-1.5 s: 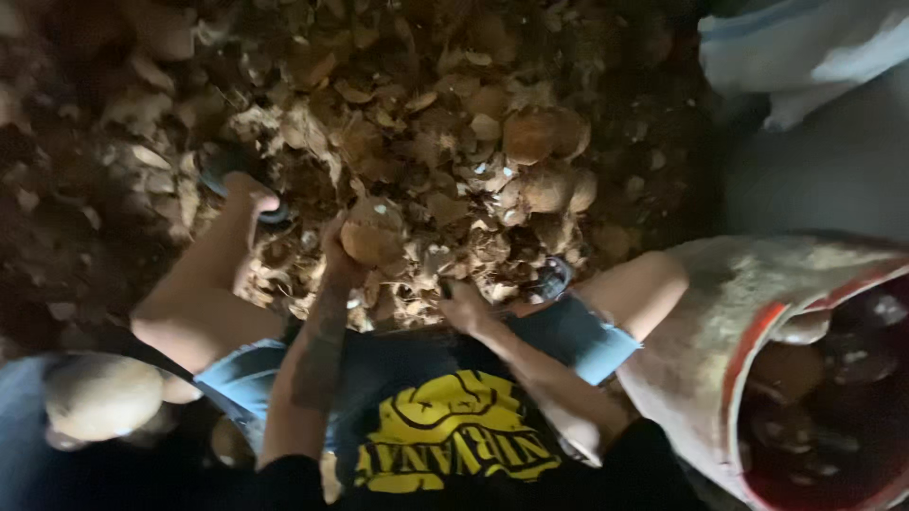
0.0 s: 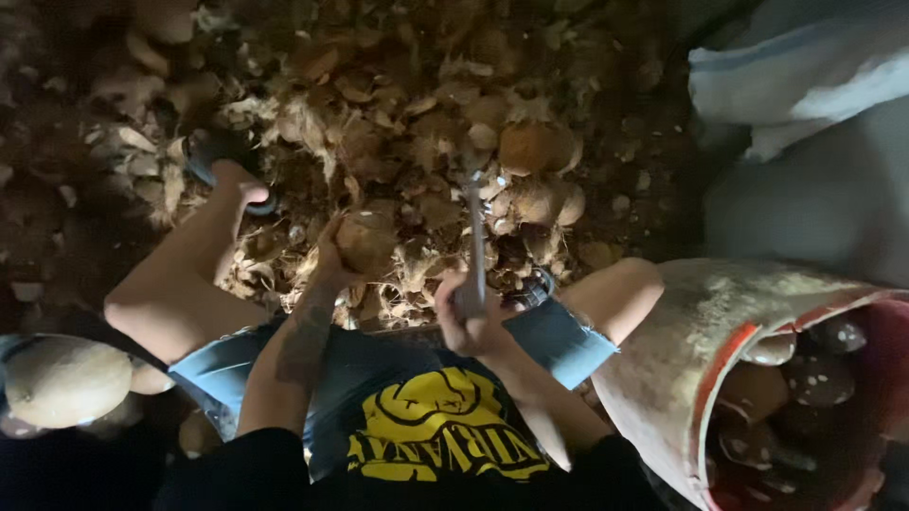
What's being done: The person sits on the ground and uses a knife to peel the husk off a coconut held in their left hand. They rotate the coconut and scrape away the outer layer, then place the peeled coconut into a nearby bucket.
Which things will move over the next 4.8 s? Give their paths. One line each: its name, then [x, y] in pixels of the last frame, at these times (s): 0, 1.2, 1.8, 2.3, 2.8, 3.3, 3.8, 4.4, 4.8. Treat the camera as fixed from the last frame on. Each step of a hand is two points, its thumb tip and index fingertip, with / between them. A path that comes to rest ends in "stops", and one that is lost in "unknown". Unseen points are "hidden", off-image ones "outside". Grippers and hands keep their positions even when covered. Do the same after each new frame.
long knife with dark handle: [474, 234] [434, 250] [453, 241] [437, 229] [432, 259] [436, 282] [421, 256] [437, 254] [448, 223]
left hand: [348, 218]/[366, 220] [354, 210]/[360, 224] [342, 207]/[358, 219] [344, 199]/[369, 207] [356, 218]/[368, 225] [336, 222]/[356, 220] [342, 210]/[357, 212] [342, 209]/[364, 217] [336, 205]/[356, 206]
right hand: [426, 292]/[429, 285] [433, 304]/[444, 312] [439, 307]/[442, 319] [443, 296]/[446, 311] [439, 307]/[443, 313] [418, 315]/[422, 317] [423, 294]/[431, 310] [426, 295]/[428, 312] [438, 280]/[438, 292]

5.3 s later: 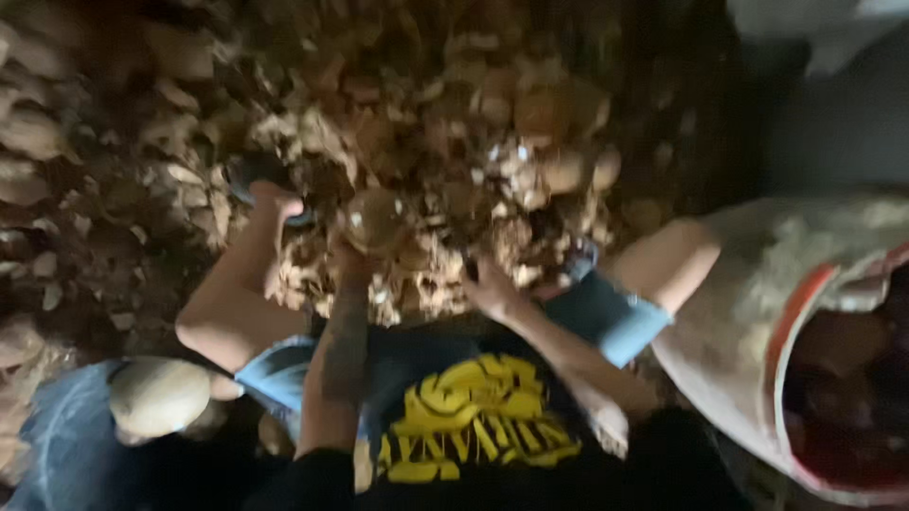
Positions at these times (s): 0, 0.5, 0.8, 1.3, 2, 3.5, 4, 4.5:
brown coconut: [374, 221] [372, 226] [378, 229] [359, 208] [365, 218] [377, 222] [370, 225] [388, 232]
long knife with dark handle: [462, 241] [449, 268] [451, 215] [459, 252] [466, 220] [428, 260] [480, 272] [492, 306]
left hand: [345, 217]/[369, 204] [337, 213]/[359, 212] [343, 209]/[373, 218] [348, 214]/[344, 210] [328, 207]/[357, 201] [372, 229]/[349, 216] [317, 214]/[347, 199] [366, 213]/[379, 212]
right hand: [453, 287]/[465, 285] [444, 308]/[457, 316] [448, 301]/[458, 304] [454, 292]/[456, 286] [452, 275]/[465, 298] [429, 327]/[444, 351] [460, 301]/[464, 304] [437, 312]/[443, 307]

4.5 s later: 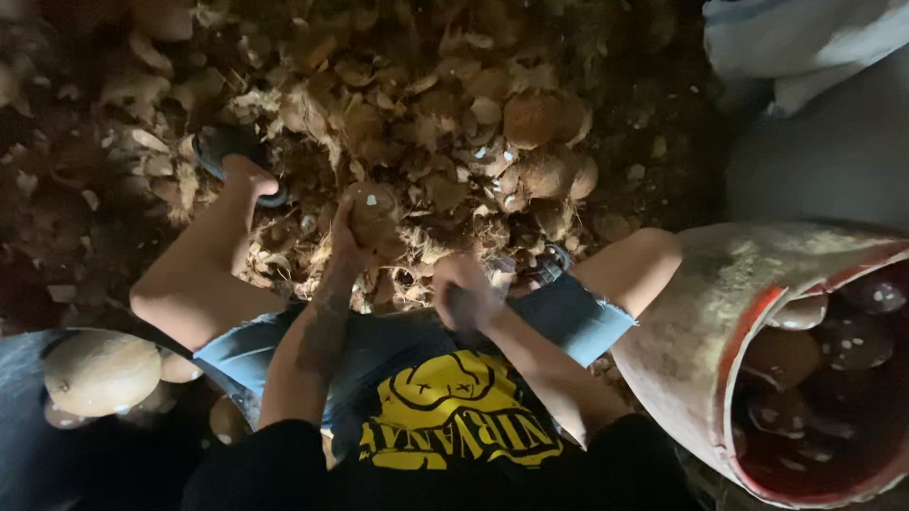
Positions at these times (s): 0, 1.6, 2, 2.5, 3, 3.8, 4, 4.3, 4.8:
brown coconut: [374, 216] [372, 211] [370, 206] [370, 215] [372, 208] [349, 197] [359, 214] [356, 211] [377, 209]
long knife with dark handle: [476, 295] [522, 314] [447, 233] [440, 232] [441, 267] [427, 212] [493, 269] [439, 250] [426, 240]
left hand: [353, 194]/[366, 195] [353, 187]/[367, 192] [332, 180]/[350, 201] [338, 195]/[363, 186] [332, 190]/[355, 183] [317, 197]/[345, 195] [331, 194]/[358, 193] [314, 184]/[336, 175] [351, 177]/[364, 187]
right hand: [420, 298]/[427, 294] [445, 307]/[447, 308] [450, 287]/[455, 268] [445, 295]/[455, 275] [426, 289]/[436, 298] [444, 290]/[448, 292] [443, 288]/[445, 302] [425, 283]/[431, 291] [428, 298]/[433, 303]

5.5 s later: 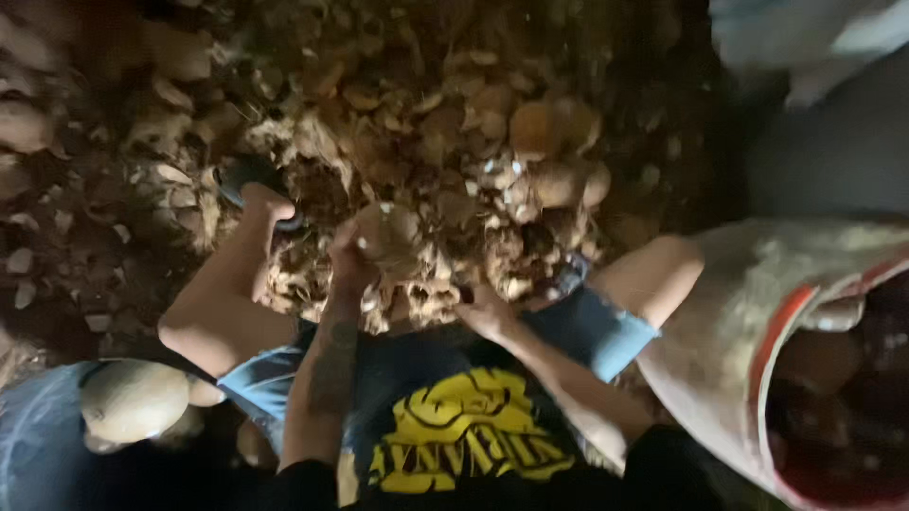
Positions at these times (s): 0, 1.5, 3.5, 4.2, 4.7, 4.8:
brown coconut: [386, 237] [357, 208] [381, 241] [369, 231] stops
long knife with dark handle: [454, 273] [443, 217] [500, 260] [514, 288] [488, 233] [515, 290]
left hand: [367, 202]/[368, 241] [349, 219]/[336, 207] [367, 214]/[373, 221] [349, 208]/[354, 234] [356, 210]/[360, 232] [357, 210]/[367, 231]
right hand: [448, 306]/[451, 304] [446, 286]/[467, 319] [485, 295]/[475, 279] [445, 294]/[448, 299] [451, 302]/[475, 318] [453, 307]/[458, 318]

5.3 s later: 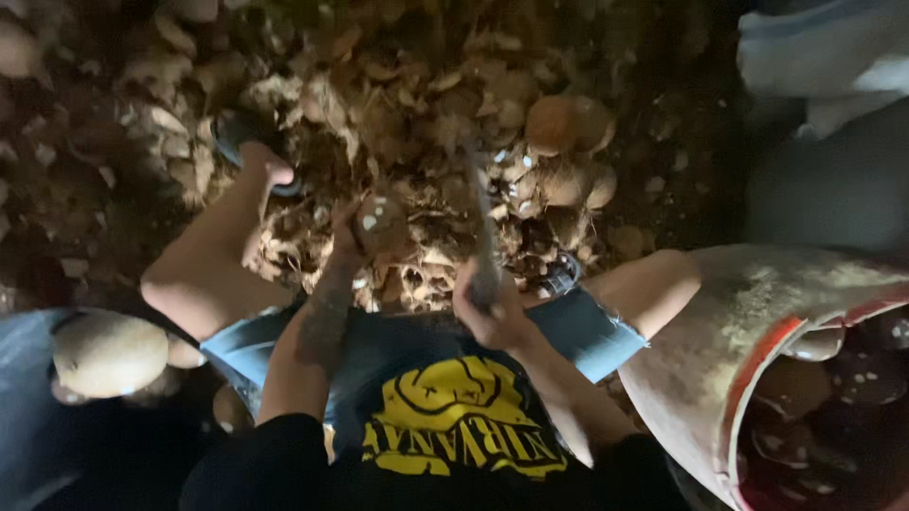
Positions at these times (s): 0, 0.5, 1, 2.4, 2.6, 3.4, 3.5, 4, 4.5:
brown coconut: [381, 226] [376, 207] [369, 204] [374, 197] [380, 209] [388, 205] stops
long knife with dark handle: [483, 227] [453, 250] [454, 263] [451, 226] [508, 271] [442, 263] [465, 265] [427, 242] [523, 302]
left hand: [358, 191]/[377, 194] [349, 192]/[369, 183] [320, 192]/[348, 178] [347, 184]/[361, 190] [363, 187]/[372, 203] [362, 186]/[379, 186] [357, 190]/[378, 191] [357, 185]/[384, 186] [359, 191]/[375, 194]
right hand: [452, 290]/[462, 310] [440, 285]/[448, 288] [436, 287]/[444, 289] [457, 284]/[475, 298] [486, 272]/[479, 281] [435, 289]/[448, 289] [435, 296]/[460, 282] [436, 293]/[447, 300] [447, 286]/[455, 293]

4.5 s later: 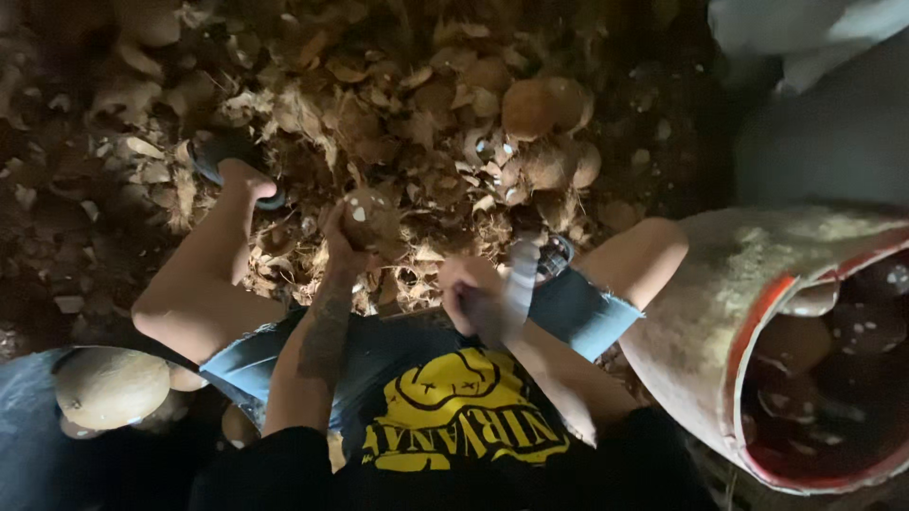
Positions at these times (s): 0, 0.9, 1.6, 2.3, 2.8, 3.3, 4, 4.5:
brown coconut: [369, 219] [356, 217] [361, 200] [374, 214] [357, 219] [364, 222] [352, 221] [359, 227]
long knife with dark handle: [511, 295] [407, 243] [463, 227] [422, 245] [453, 268] [413, 256] [447, 269] [420, 262]
left hand: [336, 203]/[354, 204] [319, 202]/[353, 195] [323, 202]/[343, 187] [332, 204]/[357, 204] [317, 207]/[344, 198] [334, 198]/[364, 201] [316, 200]/[346, 192] [330, 203]/[358, 200]
right hand: [435, 289]/[443, 294] [429, 311]/[439, 303] [448, 270]/[448, 251] [425, 312]/[435, 325] [441, 299]/[445, 273] [420, 294]/[432, 286] [427, 302]/[436, 287] [436, 306]/[437, 287]

